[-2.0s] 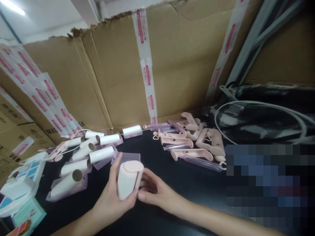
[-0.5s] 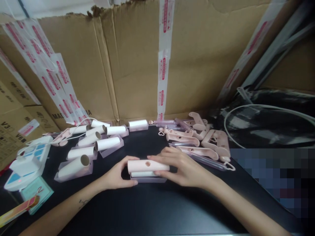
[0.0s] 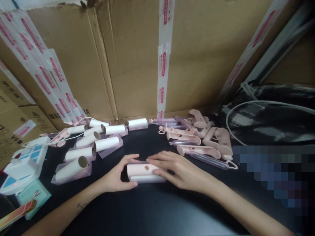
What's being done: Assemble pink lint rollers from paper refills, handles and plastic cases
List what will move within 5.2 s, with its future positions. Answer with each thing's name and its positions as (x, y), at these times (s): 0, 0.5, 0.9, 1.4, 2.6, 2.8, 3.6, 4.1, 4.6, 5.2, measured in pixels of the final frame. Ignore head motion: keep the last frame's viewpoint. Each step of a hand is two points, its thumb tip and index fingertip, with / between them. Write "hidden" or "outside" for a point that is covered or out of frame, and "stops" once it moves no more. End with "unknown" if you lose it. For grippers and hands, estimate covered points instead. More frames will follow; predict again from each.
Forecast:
pink roller head with white roll: (145, 171) (146, 172) (145, 171) (144, 171) (144, 178) (145, 179) (142, 171) stops
translucent purple case: (147, 179) (147, 180) (145, 180) (144, 181) (149, 185) (149, 185) (145, 180) stops
translucent purple handle tube: (209, 161) (209, 161) (204, 150) (148, 163) hidden hidden (141, 157) stops
pink heart-shaped cap: (161, 130) (161, 130) (161, 130) (161, 130) (161, 130) (161, 130) (161, 130) hidden hidden (155, 133)
left hand: (135, 187)/(138, 157) (137, 180)/(138, 157) (137, 182)/(139, 161) (137, 182)/(138, 161) (140, 185)/(136, 166) (143, 189)/(134, 164) (134, 181)/(137, 163) (135, 181)/(137, 163) (135, 182)/(137, 163) (135, 184)/(138, 164)
right hand: (156, 171)/(146, 163) (197, 145)/(199, 148) (199, 154)/(202, 153) (149, 164)/(148, 164) (142, 169)/(144, 162) (144, 171)/(145, 164) (184, 115)/(178, 114) (153, 130)/(153, 124) (147, 146)/(145, 145) (152, 136)/(148, 134)

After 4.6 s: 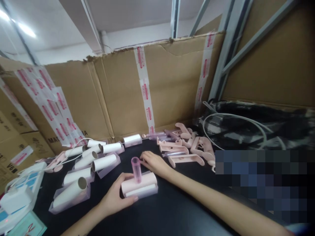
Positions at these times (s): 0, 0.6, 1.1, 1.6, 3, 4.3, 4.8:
pink roller head with white roll: (139, 185) (141, 186) (138, 185) hidden (142, 200) (147, 200) (146, 202)
translucent purple case: (142, 193) (143, 193) (141, 194) hidden (140, 208) (147, 208) (146, 211)
pink heart-shaped cap: hidden (147, 147) (138, 152) (137, 152) (142, 155) (147, 156) (148, 157)
right hand: (142, 160)/(141, 160) (144, 150)/(142, 148) (131, 156)/(128, 158) (129, 162)/(127, 162) (128, 167)/(119, 177) (134, 166)/(119, 172) (136, 169)/(128, 181)

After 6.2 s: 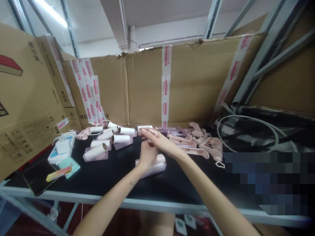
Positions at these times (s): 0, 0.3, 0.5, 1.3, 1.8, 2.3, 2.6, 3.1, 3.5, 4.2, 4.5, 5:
pink roller head with white roll: (154, 165) (154, 166) (154, 166) (152, 166) (147, 161) (152, 127) (150, 127) stops
translucent purple case: (154, 171) (153, 171) (153, 171) (152, 172) (148, 167) (151, 130) (150, 131) stops
translucent purple handle tube: hidden hidden hidden (152, 152) (146, 143) (155, 115) (148, 117) stops
pink heart-shaped cap: (153, 133) (153, 134) (154, 135) (152, 137) (146, 126) (159, 105) (148, 109) stops
white paper refill roll: (144, 128) (144, 128) (144, 128) (144, 128) (147, 128) (157, 152) (157, 153) (156, 157) (153, 141) (175, 146) (169, 164) (186, 137)
translucent purple case: (145, 132) (145, 132) (145, 132) (145, 132) (148, 132) (156, 156) (156, 156) (157, 160) (153, 145) (146, 150) (141, 148) (141, 148)
left hand: (158, 142)/(157, 147) (163, 142)/(156, 145) (167, 143)/(156, 142) (154, 170)/(153, 148) (145, 163)/(145, 152) (153, 123)/(151, 121) (150, 124)/(149, 122) (151, 160)/(144, 139) (150, 149)/(157, 143) (142, 151)/(139, 141) (138, 152)/(137, 142) (159, 176)/(164, 162)
right hand: (145, 129)/(140, 130) (148, 136)/(149, 140) (148, 135)/(147, 143) (160, 123)/(155, 124) (150, 131)/(150, 126) (162, 161)/(162, 151) (163, 162)/(162, 150) (169, 142)/(166, 140) (169, 137)/(158, 144) (169, 141)/(163, 139) (164, 168)/(158, 160) (180, 131)/(173, 131)

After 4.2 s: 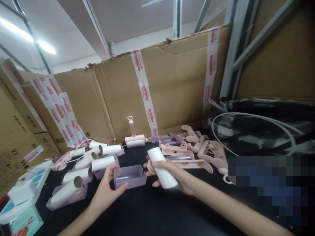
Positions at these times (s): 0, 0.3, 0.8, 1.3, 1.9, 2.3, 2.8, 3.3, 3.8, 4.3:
white paper refill roll: (162, 168) (158, 198) (172, 154) (154, 182) (150, 192) (143, 194) (129, 203) (133, 209) (132, 208) (131, 217)
translucent purple case: (129, 177) (123, 173) stops
round pink end cap: hidden hidden (149, 185) (149, 185) (149, 185) (150, 186) (151, 187) (151, 185) (139, 204) (133, 217)
left hand: (124, 180)/(119, 166) (119, 181)/(118, 167) (148, 220)/(152, 194) (142, 222)/(142, 194) (142, 221)/(141, 191) (142, 232)/(129, 176) (141, 213)/(139, 185) (146, 222)/(137, 202) (143, 222)/(137, 194) (141, 227)/(134, 195)
right hand: (152, 164)/(147, 159) (151, 207)/(144, 191) (162, 148)/(156, 147) (148, 191)/(145, 176) (145, 206)/(142, 189) (140, 213)/(135, 190) (152, 186)/(147, 183) (143, 181)/(138, 180) (138, 209)/(121, 200) (152, 215)/(136, 204)

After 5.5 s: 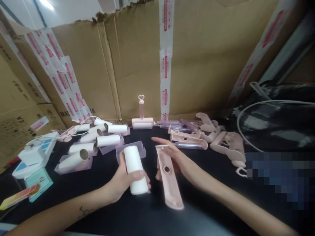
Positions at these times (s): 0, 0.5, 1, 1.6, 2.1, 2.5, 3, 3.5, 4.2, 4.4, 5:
white paper refill roll: (135, 170) (152, 170) (151, 170) (155, 173) (153, 169) (145, 177) (140, 194) (140, 195) (143, 177) (149, 176) (150, 175)
translucent purple case: (130, 149) (130, 149) (130, 149) (130, 149) (130, 149) (130, 149) (130, 149) (130, 149) (130, 149) (130, 149) (150, 182)
round pink end cap: hidden hidden hidden hidden hidden hidden hidden hidden (144, 161) (135, 166) hidden
pink roller frame: (169, 177) (169, 175) (166, 177) (170, 178) (166, 177) (157, 180) (156, 193) (155, 192) (150, 159) (147, 161) (150, 165)
left hand: (146, 172)/(134, 153) (162, 167)/(145, 152) (160, 167)/(146, 153) (166, 175)/(152, 153) (171, 195)/(155, 148) (131, 185)/(149, 161) (120, 201)/(147, 180) (118, 203)/(147, 185) (148, 195)/(136, 145) (143, 198)/(140, 149) (147, 186)/(132, 149)
right hand: (165, 148)/(154, 139) (171, 149)/(160, 147) (159, 150)/(162, 150) (163, 149)/(166, 152) (165, 155)/(167, 151) (159, 178)/(148, 160) (155, 194)/(142, 174) (159, 195)/(143, 181) (156, 171)/(147, 157) (157, 167)/(147, 157) (158, 166)/(152, 158)

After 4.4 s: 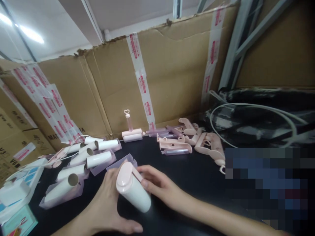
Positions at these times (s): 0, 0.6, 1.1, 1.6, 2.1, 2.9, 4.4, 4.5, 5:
white paper refill roll: (136, 193) (137, 191) (135, 195) (141, 197) (142, 201) (141, 200) (139, 225) (136, 223) (130, 218)
translucent purple case: (122, 163) (141, 198) (140, 201) (143, 202) (143, 205) (141, 205) (139, 230) (136, 228) (130, 224)
pink roller frame: (134, 176) (137, 180) (135, 184) (139, 187) (140, 190) (136, 189) (146, 211) (141, 210) (133, 205)
translucent purple handle tube: (176, 152) (176, 152) (176, 152) (169, 154) (159, 150) (143, 178) (142, 172) (136, 170) (134, 170)
left hand: (134, 219)/(128, 164) (138, 204)/(121, 165) (138, 201)/(122, 166) (136, 203)/(132, 175) (137, 206)/(136, 184) (135, 205)/(131, 182) (160, 177)/(143, 186) (154, 175)/(136, 186) (140, 169)/(129, 182)
right hand: (142, 181)/(134, 172) (144, 179)/(139, 172) (142, 186)/(136, 175) (157, 157)/(155, 154) (161, 160)/(160, 153) (137, 178)/(136, 185) (179, 120)/(179, 119) (186, 124)/(187, 126) (205, 134)/(204, 140)

